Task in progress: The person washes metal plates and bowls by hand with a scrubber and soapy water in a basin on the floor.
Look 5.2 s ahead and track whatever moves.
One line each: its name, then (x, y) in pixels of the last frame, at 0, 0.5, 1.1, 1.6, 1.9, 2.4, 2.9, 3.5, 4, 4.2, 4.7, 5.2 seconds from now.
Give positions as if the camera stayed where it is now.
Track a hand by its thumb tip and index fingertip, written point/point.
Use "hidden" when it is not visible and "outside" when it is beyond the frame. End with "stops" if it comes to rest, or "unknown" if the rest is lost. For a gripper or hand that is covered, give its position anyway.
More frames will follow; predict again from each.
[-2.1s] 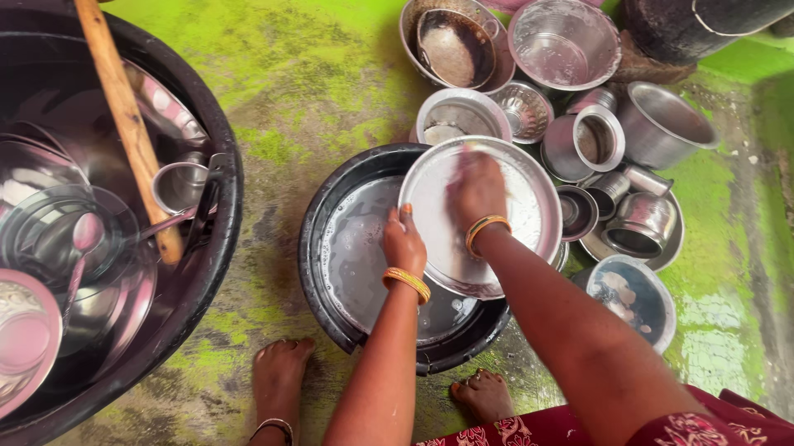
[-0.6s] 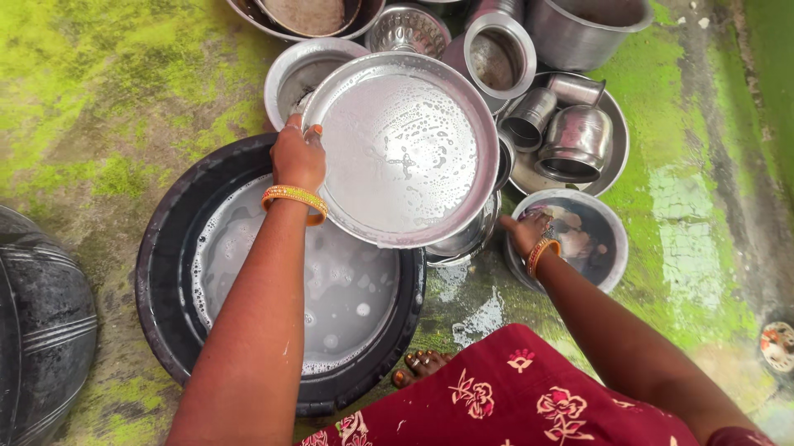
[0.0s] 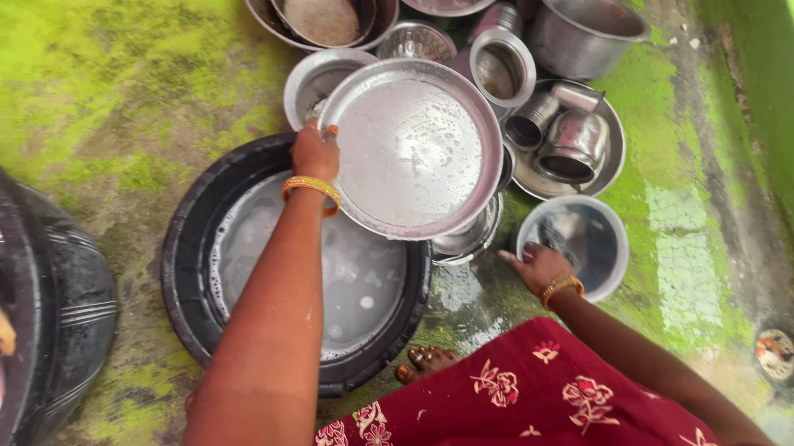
large round steel plate: (409, 149) (419, 173) (406, 184) (405, 184) (403, 178) (405, 181) (401, 182) (400, 180) (395, 176) (396, 176) (392, 176) (400, 179)
pink and yellow scrubber: (533, 251) (415, 135) (365, 130) (403, 125) (389, 213) (384, 157) (351, 160) (345, 149) (321, 159) (337, 140) (391, 202) (318, 168)
left hand: (332, 131)/(323, 124) (339, 136)/(335, 127) (321, 127)/(325, 123) (322, 136)/(325, 122) (320, 135)/(322, 121) (320, 130)/(320, 123) (264, 237)/(253, 235) (312, 164)/(302, 154) (300, 171)/(299, 150) (304, 172)/(306, 155) (302, 178)/(299, 157) (305, 179)/(304, 167)
right hand: (511, 258)/(529, 253) (413, 158)/(416, 144) (348, 161)/(362, 105) (375, 150)/(394, 99) (375, 250)/(379, 196) (376, 182)/(388, 143) (347, 203)/(343, 151) (370, 190)/(344, 149) (332, 201)/(302, 156) (336, 188)/(318, 136) (372, 241)/(396, 181) (347, 200)/(315, 175)

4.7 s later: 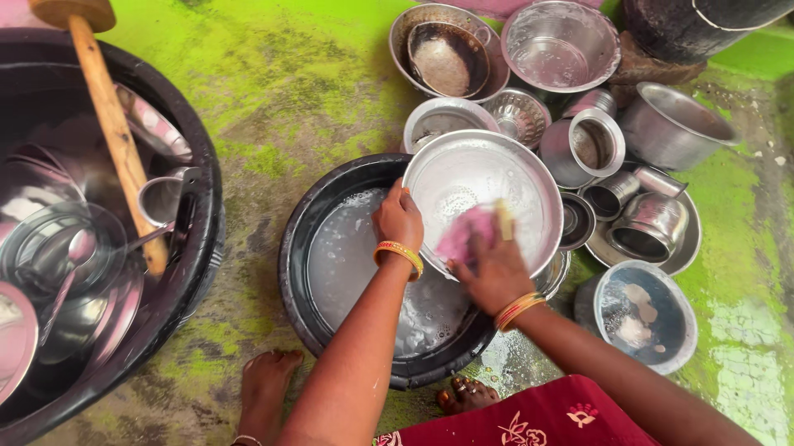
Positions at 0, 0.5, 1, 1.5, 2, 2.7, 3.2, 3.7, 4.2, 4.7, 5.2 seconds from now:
large round steel plate: (481, 208) (489, 212) (490, 213) (486, 212) (490, 216) (488, 215) (489, 218) (491, 215) (489, 220) stops
pink and yellow scrubber: (475, 230) (423, 187) (441, 172) (477, 230) (425, 188) (515, 184) (428, 200) (451, 169) (438, 234) (423, 202) (446, 178)
left hand: (404, 193)/(404, 177) (408, 194)/(407, 185) (410, 196)/(409, 185) (408, 198)/(410, 187) (409, 200)/(409, 191) (409, 201)/(409, 189) (406, 201)/(406, 194) (407, 202)/(409, 197) stops
right hand: (451, 261)/(483, 214) (440, 220)/(420, 192) (436, 212)/(432, 164) (467, 259)/(468, 215) (436, 227)/(423, 199) (490, 202)/(506, 169) (428, 237)/(419, 209) (446, 213)/(441, 181) (447, 269)/(436, 242) (436, 238)/(420, 219) (457, 205)/(456, 161)

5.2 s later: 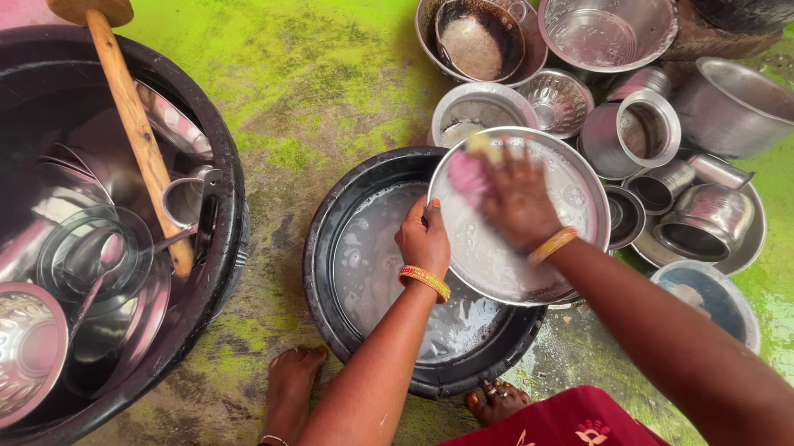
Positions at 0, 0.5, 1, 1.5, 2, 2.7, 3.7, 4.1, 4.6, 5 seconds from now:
large round steel plate: (519, 214) (514, 213) (517, 214) (517, 215) (525, 224) (525, 221) (528, 220) (528, 220) (535, 226) (542, 204)
pink and yellow scrubber: (471, 168) (462, 232) (436, 192) (551, 206) (457, 226) (520, 159) (464, 200) (463, 195) (555, 239) (571, 231)
left hand: (433, 201)/(432, 195) (424, 199)/(425, 198) (421, 201)/(430, 201) (438, 203)/(430, 196) (433, 208)/(436, 208) (438, 206)/(436, 207) (438, 206)/(438, 206) (439, 208)/(441, 209) (451, 215)/(444, 209) (523, 222)/(487, 155)
right hand: (484, 197)/(482, 149) (470, 276)/(463, 238) (446, 237)/(434, 205) (523, 232)/(537, 189) (470, 270)/(450, 235) (521, 187)/(533, 143) (469, 246)/(460, 207) (467, 258)/(451, 215) (531, 283)/(552, 219) (562, 259)/(559, 206)

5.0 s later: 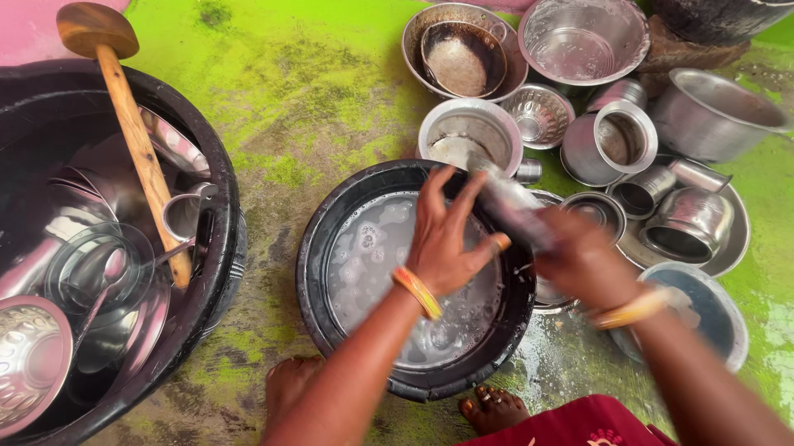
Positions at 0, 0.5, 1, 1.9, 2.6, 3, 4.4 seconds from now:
large round steel plate: (515, 208) (645, 217) (597, 199) (548, 169) (525, 148) (452, 139) hidden
pink and yellow scrubber: (543, 233) (788, 116) (685, 148) (598, 113) (603, 177) (554, 218) (529, 268)
left hand: (495, 226)/(458, 162) (593, 247)/(555, 209) (571, 233)/(560, 203) (477, 185)/(484, 203) (444, 183)/(463, 205) (390, 147)/(398, 183) (455, 310)/(467, 264)
right hand: (536, 260)/(531, 209) (661, 179)/(669, 136) (671, 100)/(681, 106) (584, 147)/(594, 127) (609, 169)/(591, 161) (576, 205)/(561, 206) (526, 289)/(533, 262)

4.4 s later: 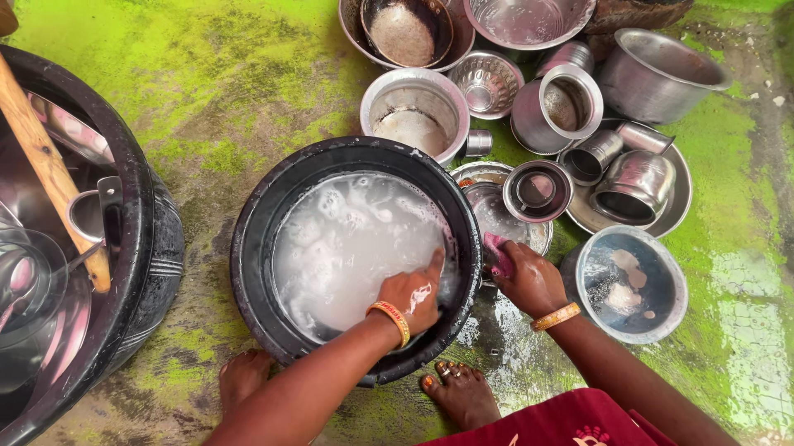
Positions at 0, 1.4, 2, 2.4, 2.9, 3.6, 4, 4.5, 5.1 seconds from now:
large round steel plate: hidden (12, 143) outside outside stops
pink and yellow scrubber: (496, 253) (504, 261) (508, 258) (532, 237) (569, 206) (620, 228) (608, 265) (569, 277) (615, 257)
small steel plate: (506, 221) (506, 221) (506, 221) (494, 210) (531, 196) (562, 204) (539, 190) (544, 198) (550, 201)
round soap pot with bluish inside: (628, 284) (628, 284) (628, 284) (628, 284) (628, 284) (628, 284) (628, 284) (622, 280) (644, 281)
left hand: (424, 300)/(434, 252) outside outside (342, 188)/(341, 179) (415, 183)/(433, 183) (510, 203)/(493, 182) (487, 195)/(478, 171) (489, 197)/(482, 173) (492, 196)/(487, 173)
right hand: (494, 274)/(501, 247) (496, 272)/(497, 240) (505, 269)/(504, 237) (496, 254)/(497, 230) (563, 209)/(572, 193) (639, 211)/(616, 216) (624, 239)/(613, 249) (541, 288)/(563, 269) (571, 247)/(621, 247)

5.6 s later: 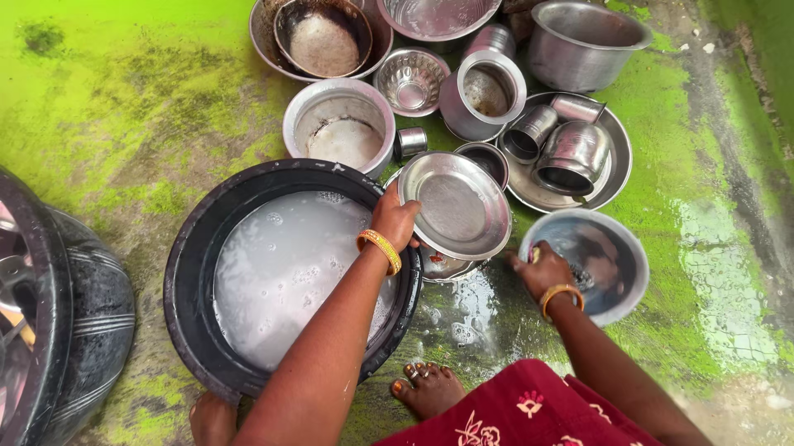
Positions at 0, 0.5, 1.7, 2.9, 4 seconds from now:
pink and yellow scrubber: (536, 254) (578, 229) (401, 170) (392, 188) (382, 192)
small steel plate: (454, 204) (456, 204) (460, 137) (397, 220) (376, 217)
round soap pot with bluish inside: (583, 266) (623, 257) hidden (643, 367) (643, 367)
left hand: (418, 202)/(413, 179) (419, 202)/(414, 180) (360, 144)/(387, 138) (310, 212)/(342, 225) (279, 215)/(320, 224)
right hand: (512, 256)/(540, 242) (560, 221)/(601, 213) (385, 207)/(375, 172) (387, 213)/(398, 168) (373, 223)/(387, 170)

